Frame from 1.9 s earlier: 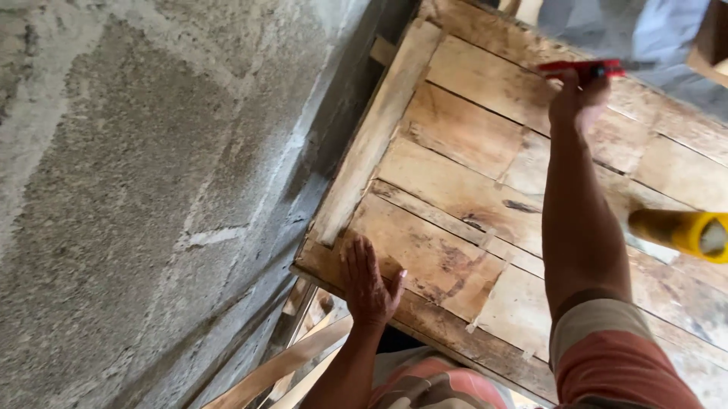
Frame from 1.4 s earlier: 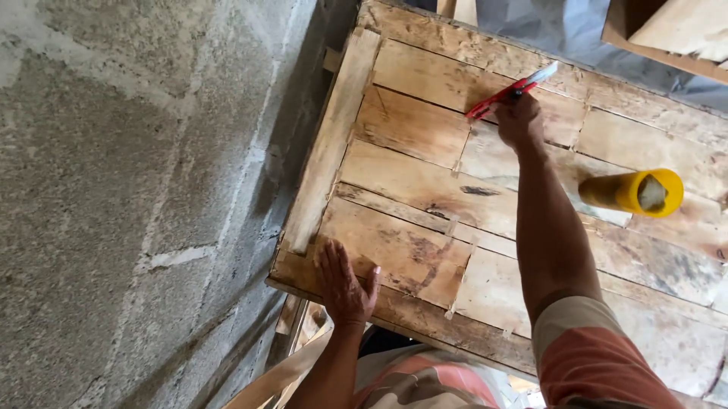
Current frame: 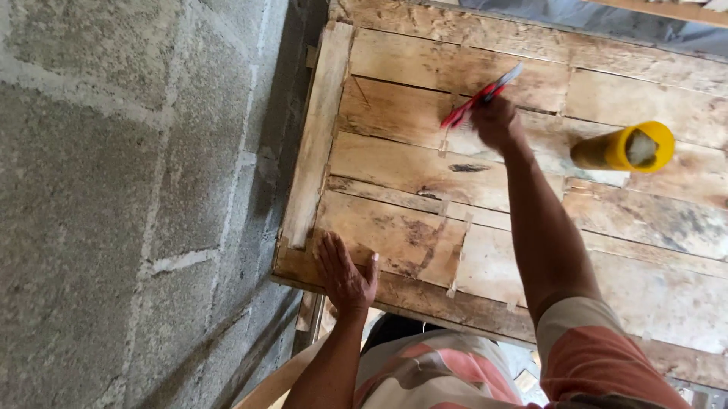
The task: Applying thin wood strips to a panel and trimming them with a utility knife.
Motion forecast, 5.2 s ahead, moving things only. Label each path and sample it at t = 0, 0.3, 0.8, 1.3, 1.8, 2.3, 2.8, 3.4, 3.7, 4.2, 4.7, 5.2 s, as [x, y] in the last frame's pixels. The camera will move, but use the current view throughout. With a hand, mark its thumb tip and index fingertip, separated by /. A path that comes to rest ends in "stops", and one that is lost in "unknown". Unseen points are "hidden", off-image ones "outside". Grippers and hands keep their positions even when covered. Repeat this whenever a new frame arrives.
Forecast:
red utility knife: [482, 97] [473, 123] [474, 144] [462, 184] [458, 186] [486, 195] [499, 194] [487, 217] [489, 225] [482, 260] [470, 276] [564, 266]
left hand: [376, 253]/[333, 233] [375, 258]/[331, 236] [399, 276]/[351, 253] [472, 329]/[445, 287] [479, 341]/[452, 289] [476, 341]/[457, 291] [470, 335]/[455, 289] [471, 328]/[448, 290] [471, 331]/[447, 292] [469, 335]/[443, 294] [467, 344]/[441, 295] [472, 343]/[444, 294]
right hand: [475, 108]/[475, 113] [463, 136]/[469, 141] [462, 159]/[466, 155] [458, 195]/[459, 188] [449, 205]/[451, 198] [478, 209]/[478, 205] [483, 209]/[485, 203] [476, 230]/[477, 226] [479, 236]/[480, 233] [468, 275]/[468, 270] [464, 288]/[465, 281] [545, 269]/[541, 268]

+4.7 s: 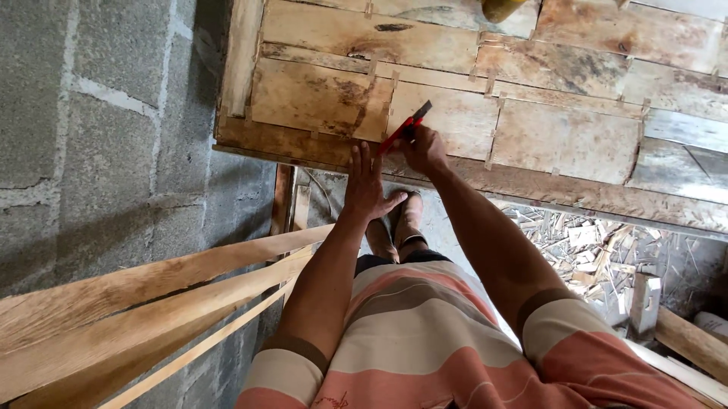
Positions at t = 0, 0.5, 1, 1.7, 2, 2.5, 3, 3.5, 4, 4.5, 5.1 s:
red utility knife: [404, 128] [490, 110] [474, 123] [467, 139] [473, 139] [515, 140] [532, 140] [512, 148] [538, 126] [518, 113] [543, 77]
left hand: [405, 195]/[377, 145] [409, 194]/[380, 146] [435, 204]/[424, 153] [432, 212]/[423, 156] [431, 211]/[423, 156] [462, 201]/[446, 161] [469, 217]/[471, 168] [476, 220]/[472, 168] [480, 216]/[471, 166] [485, 212]/[472, 164] [489, 208]/[473, 162]
right hand: [400, 141]/[401, 136] [474, 118]/[470, 117] [459, 130]/[463, 128] [453, 149]/[458, 147] [459, 146]/[464, 144] [499, 149]/[505, 147] [514, 142]/[512, 142] [502, 158]/[502, 157] [522, 131]/[513, 131] [509, 122]/[510, 121] [526, 87]/[521, 87]

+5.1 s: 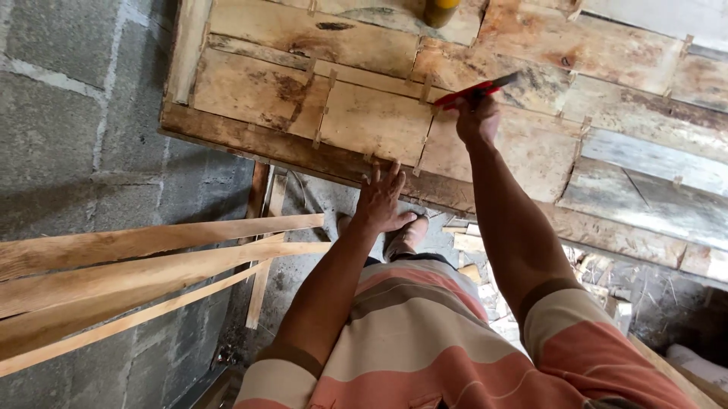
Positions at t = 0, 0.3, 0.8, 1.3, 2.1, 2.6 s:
red utility knife: [475, 91] [472, 84] [476, 89] [462, 63] [448, 77] [477, 88]
left hand: [413, 217]/[401, 169] [414, 214]/[400, 168] [413, 213]/[400, 168] [411, 216]/[399, 168] [404, 172]/[390, 150] [442, 53]/[406, 8]
right hand: [459, 99]/[454, 99] [459, 92]/[465, 86] [461, 97]/[462, 96] [448, 73]/[459, 73] [435, 90]/[430, 90] [460, 96]/[467, 97]

